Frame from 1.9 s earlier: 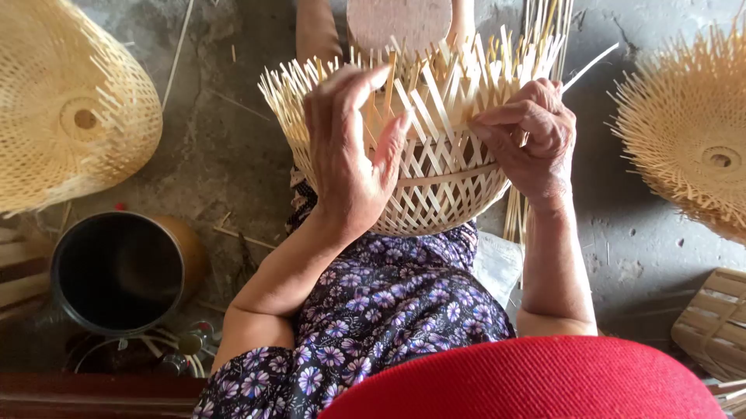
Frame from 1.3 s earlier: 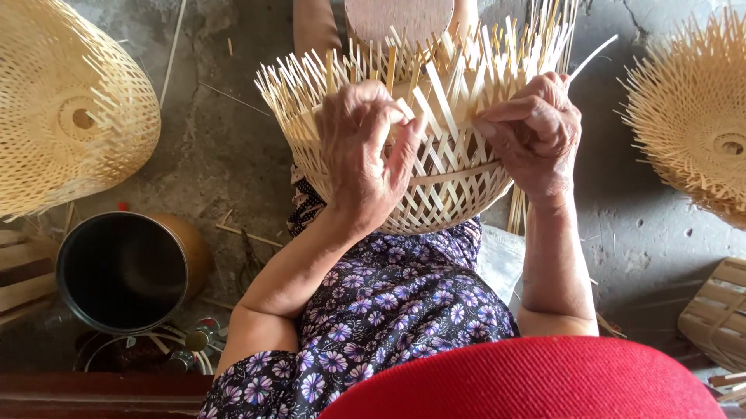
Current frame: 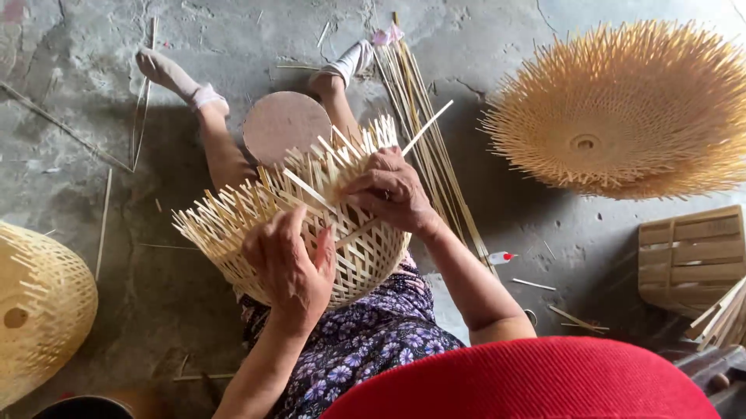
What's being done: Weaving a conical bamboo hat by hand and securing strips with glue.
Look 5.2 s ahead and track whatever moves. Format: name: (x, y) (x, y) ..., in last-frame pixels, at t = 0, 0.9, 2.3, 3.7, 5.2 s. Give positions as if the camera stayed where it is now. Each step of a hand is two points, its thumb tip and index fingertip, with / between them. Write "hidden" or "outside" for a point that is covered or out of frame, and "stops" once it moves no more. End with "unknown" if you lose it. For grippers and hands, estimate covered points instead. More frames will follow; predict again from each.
unfinished woven bamboo hat: (309, 221) (307, 230) (304, 237) (306, 233) (309, 224)
long bamboo strip: (406, 149) (403, 155) (397, 164) (399, 162) (444, 142)
left hand: (329, 227)/(297, 207) (285, 221)/(266, 213) (290, 228)/(274, 226) (321, 203)/(309, 206) (199, 241)/(164, 225)
right hand: (347, 203)/(349, 195) (344, 205)/(349, 196) (346, 212)/(349, 202) (345, 214)/(351, 200) (446, 164)/(441, 164)

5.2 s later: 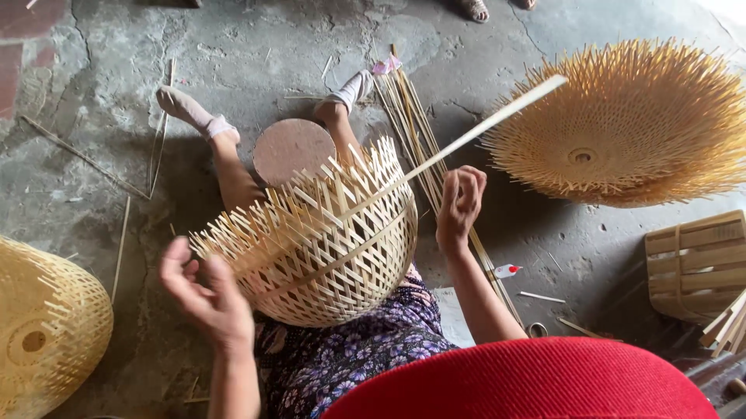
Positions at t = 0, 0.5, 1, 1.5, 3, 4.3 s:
long bamboo strip: (449, 149) (449, 149) (449, 149) (427, 174) (409, 213) (447, 217)
left hand: (215, 256)/(183, 242) (199, 271)/(226, 251) (204, 265)/(228, 250) (328, 267)/(300, 254) (329, 251)/(318, 248) (331, 252)/(323, 251)
right hand: (447, 178)/(443, 179) (418, 187)/(394, 199) (421, 185)/(400, 179) (409, 190)/(401, 193) (344, 240)/(350, 227) (334, 241)/(337, 224)

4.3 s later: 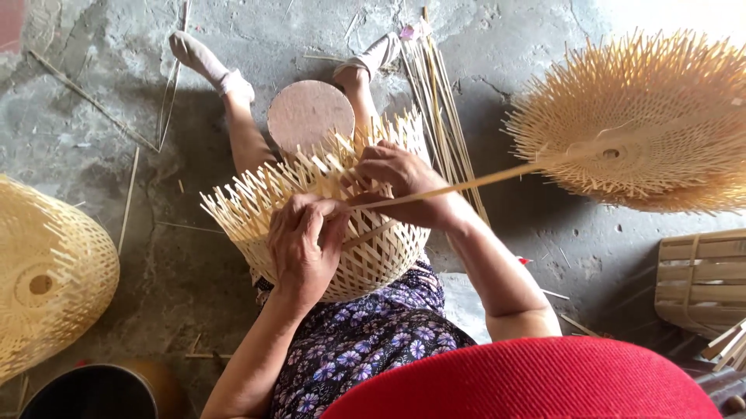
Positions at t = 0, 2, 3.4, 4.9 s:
long bamboo strip: (484, 179) (529, 124) (515, 128) (533, 130)
right hand: (350, 202)/(354, 184) (624, 140)/outside (740, 106)/outside (621, 131)/outside

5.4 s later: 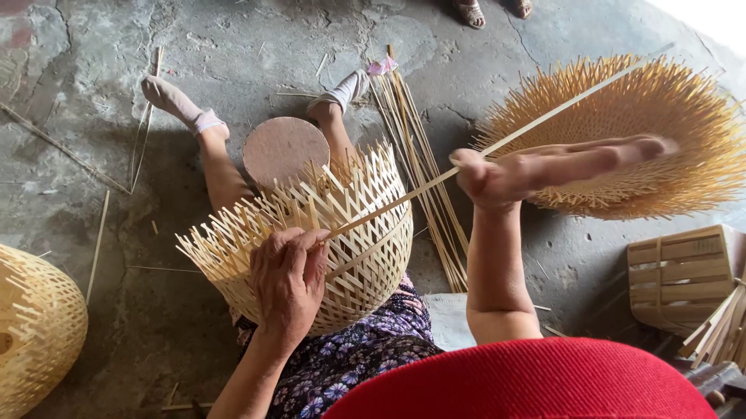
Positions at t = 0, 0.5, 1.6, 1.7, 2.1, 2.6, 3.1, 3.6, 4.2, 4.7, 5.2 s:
unfinished woven bamboo hat: (312, 244) (312, 241) (316, 236) (315, 235) (312, 228) (314, 238) (308, 217) (318, 240) (312, 241) (313, 243) (304, 250)
long bamboo strip: (490, 149) (478, 155) (476, 147) (477, 148) (474, 141) (479, 153) (483, 130) (492, 149) (491, 146) (483, 148) (470, 198)
left hand: (328, 247)/(321, 231) (329, 248)/(321, 234) (328, 242)/(319, 226) (327, 241)/(318, 226) (326, 237)/(317, 222) (330, 245)/(324, 229) (324, 229)/(319, 215) (329, 244)/(322, 230) (329, 247)/(320, 232) (327, 242)/(321, 225) (324, 254)/(319, 246)
right hand: (669, 161)/(733, 109) (558, 155)/(678, 144) (500, 331)/(452, 324) (504, 323)/(462, 310) (517, 293)/(498, 266) (593, 170)/(676, 134) (626, 142)/(713, 133) (600, 151)/(708, 149) (572, 181)/(579, 151) (397, 202)/(393, 191) (350, 238)/(339, 205)

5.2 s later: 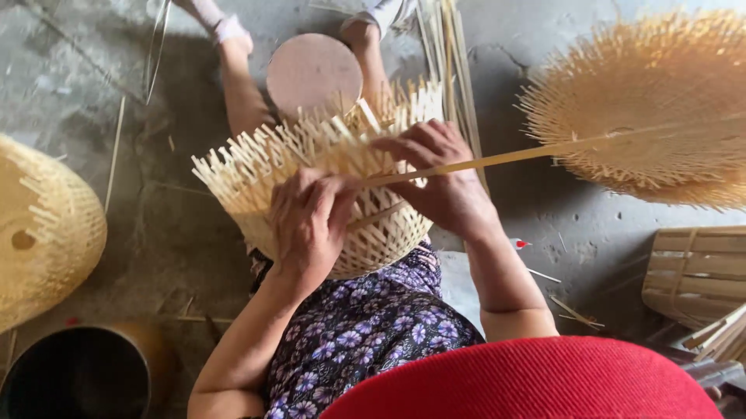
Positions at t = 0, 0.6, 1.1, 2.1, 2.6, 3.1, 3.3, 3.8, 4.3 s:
long bamboo strip: (536, 152) (576, 194) (621, 180) (574, 181) (539, 183) (525, 114) (603, 110) (479, 159) (521, 165)
right hand: (384, 179)/(378, 138) (371, 188)/(368, 147) (562, 107)/(710, 53) (691, 140)/outside (674, 124)/outside (399, 156)/(399, 125) (384, 171)/(379, 135) (368, 180)/(377, 151) (360, 172)/(362, 165)

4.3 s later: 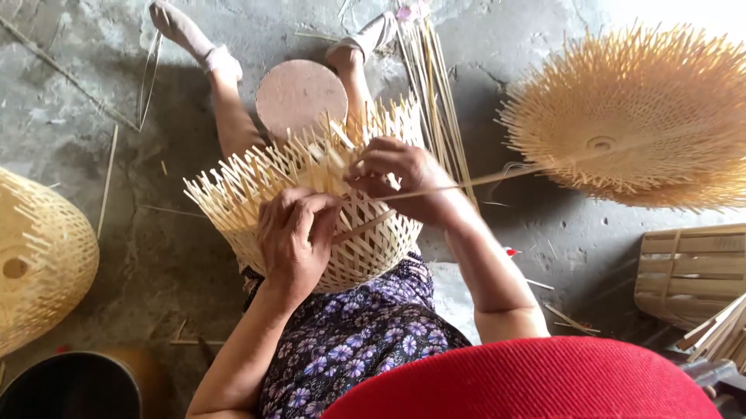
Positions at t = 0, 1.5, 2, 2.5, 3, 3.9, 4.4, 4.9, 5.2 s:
long bamboo strip: (501, 176) (544, 112) (485, 130) (483, 127) (485, 177) (509, 211) (468, 192) (469, 204) (472, 201)
left hand: (336, 204)/(330, 201) (335, 211)/(328, 195) (336, 206)/(331, 188) (335, 200)/(331, 184) (342, 208)/(334, 199) (332, 215)/(324, 208) stops
right hand: (350, 190)/(352, 183) outside (707, 131)/outside (465, 182)/(459, 175) (364, 196)/(362, 158) (338, 211)/(332, 189) (346, 203)/(348, 170) (334, 202)/(334, 181) (347, 207)/(338, 174)

